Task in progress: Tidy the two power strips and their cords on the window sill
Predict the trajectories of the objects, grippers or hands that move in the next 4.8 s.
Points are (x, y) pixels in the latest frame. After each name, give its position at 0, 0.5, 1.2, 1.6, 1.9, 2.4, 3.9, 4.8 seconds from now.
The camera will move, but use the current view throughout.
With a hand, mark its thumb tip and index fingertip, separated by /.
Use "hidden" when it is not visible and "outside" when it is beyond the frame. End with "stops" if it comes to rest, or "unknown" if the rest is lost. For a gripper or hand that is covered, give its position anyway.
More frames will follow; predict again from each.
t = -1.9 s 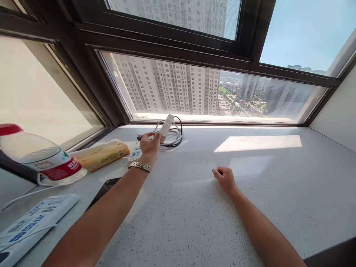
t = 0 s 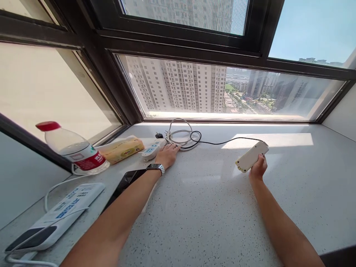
cream power strip with black cord: (251, 156) (327, 152) (202, 162) (197, 171) (196, 169) (210, 160) (234, 201) (246, 198)
small white power strip with grey cord: (152, 151) (152, 151) (152, 151) (150, 152) (150, 152) (149, 144) (146, 155) (146, 155)
left hand: (173, 152)/(181, 146) (174, 152)/(179, 144) (179, 150)/(182, 148) (177, 145)/(169, 137) (177, 143)/(171, 136) (175, 140)/(175, 135) (210, 183)/(207, 175) (213, 190)/(212, 180)
right hand: (260, 155)/(256, 154) (341, 152)/(349, 150) (190, 148)/(195, 150) (183, 157)/(188, 158) (184, 152)/(192, 155) (203, 142)/(204, 144) (217, 179)/(218, 184) (235, 174)/(232, 172)

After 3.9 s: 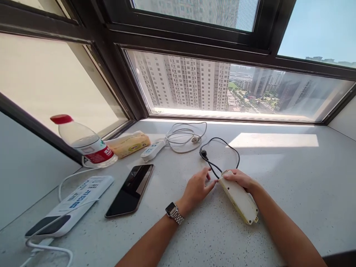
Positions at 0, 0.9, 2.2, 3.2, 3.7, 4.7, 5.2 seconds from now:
cream power strip with black cord: (239, 198) (251, 196) (274, 186) (283, 195) (304, 195) (300, 196) (296, 195)
left hand: (215, 179)/(212, 172) (218, 187)/(217, 177) (218, 188)/(215, 183) (182, 153)/(184, 164) (177, 159)/(169, 168) (207, 185)/(207, 188) (210, 181)/(204, 186)
right hand: (223, 176)/(223, 181) (240, 172)/(237, 170) (226, 167)/(226, 170) (231, 170)/(237, 173) (254, 158)/(260, 164) (221, 171)/(229, 176) (219, 178)/(220, 183)

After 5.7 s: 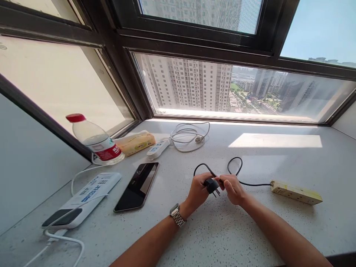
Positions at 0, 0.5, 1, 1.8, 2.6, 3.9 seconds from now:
cream power strip with black cord: (296, 194) (300, 193) (295, 195) (296, 199) (259, 184) (230, 170)
left hand: (219, 178)/(219, 188) (200, 165)/(201, 170) (174, 154)/(173, 160) (206, 165)/(205, 173) unknown
right hand: (225, 182)/(221, 192) (215, 180)/(219, 181) (226, 169)/(228, 171) (212, 180)/(215, 178) (232, 191)/(234, 177) (231, 169)/(225, 170)

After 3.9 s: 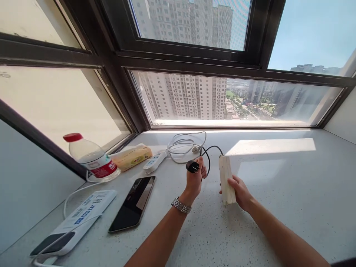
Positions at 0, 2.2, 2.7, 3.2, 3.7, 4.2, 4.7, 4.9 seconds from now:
cream power strip with black cord: (227, 180) (298, 169) (294, 166) (290, 162) (287, 160) stops
small white power strip with grey cord: (155, 162) (155, 162) (155, 162) (155, 162) (155, 162) (155, 162) (177, 165) (178, 165)
left hand: (204, 157)/(200, 169) (219, 181)/(219, 178) (220, 181)/(219, 180) (219, 182)/(220, 182) (214, 177)/(213, 172) (205, 158)/(207, 155) (217, 193)/(223, 188) (199, 183)/(200, 177)
right hand: (228, 179)/(223, 179) (291, 157)/(296, 165) unknown

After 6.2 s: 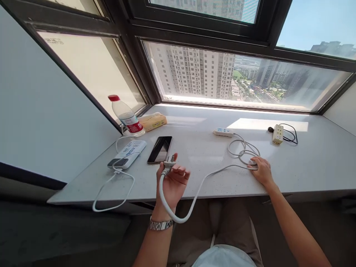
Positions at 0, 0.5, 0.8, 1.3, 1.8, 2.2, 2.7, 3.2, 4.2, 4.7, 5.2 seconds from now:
small white power strip with grey cord: (224, 132) (224, 137) (223, 140) (224, 137) (223, 135) (223, 135) (224, 137) (226, 140) (242, 162) (292, 183) (289, 182)
left hand: (163, 161)/(172, 157) (182, 188)/(183, 192) (178, 192)/(176, 201) (191, 175)/(189, 174) (195, 173)/(193, 167) (187, 170)/(190, 169) (221, 187)/(218, 193) (231, 185)/(232, 190) unknown
right hand: (249, 164)/(250, 160) (247, 167)/(247, 162) (248, 166)/(248, 166) (246, 166)/(247, 167) (244, 166)/(245, 166) (243, 169)/(243, 170) (237, 153)/(235, 156) (245, 162)/(237, 162) (232, 173)/(240, 173) (256, 149)/(265, 153) (258, 125)/(259, 128)

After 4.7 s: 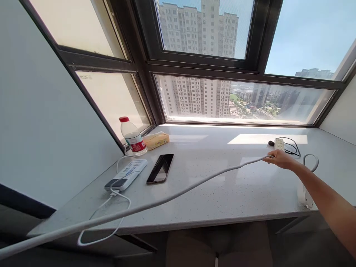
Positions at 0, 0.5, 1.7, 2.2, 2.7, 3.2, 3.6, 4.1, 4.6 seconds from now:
small white power strip with grey cord: (305, 194) (300, 194) (264, 203) (256, 205) (239, 214) (237, 215) (243, 214) (237, 191) (236, 189)
right hand: (261, 161)/(270, 166) (260, 137)/(261, 140) (254, 101)/(256, 113) (242, 107)/(240, 120) (234, 130)/(236, 133) (241, 136)/(236, 145) (234, 142)/(236, 145) (235, 127)/(233, 134) (230, 129)/(228, 138)

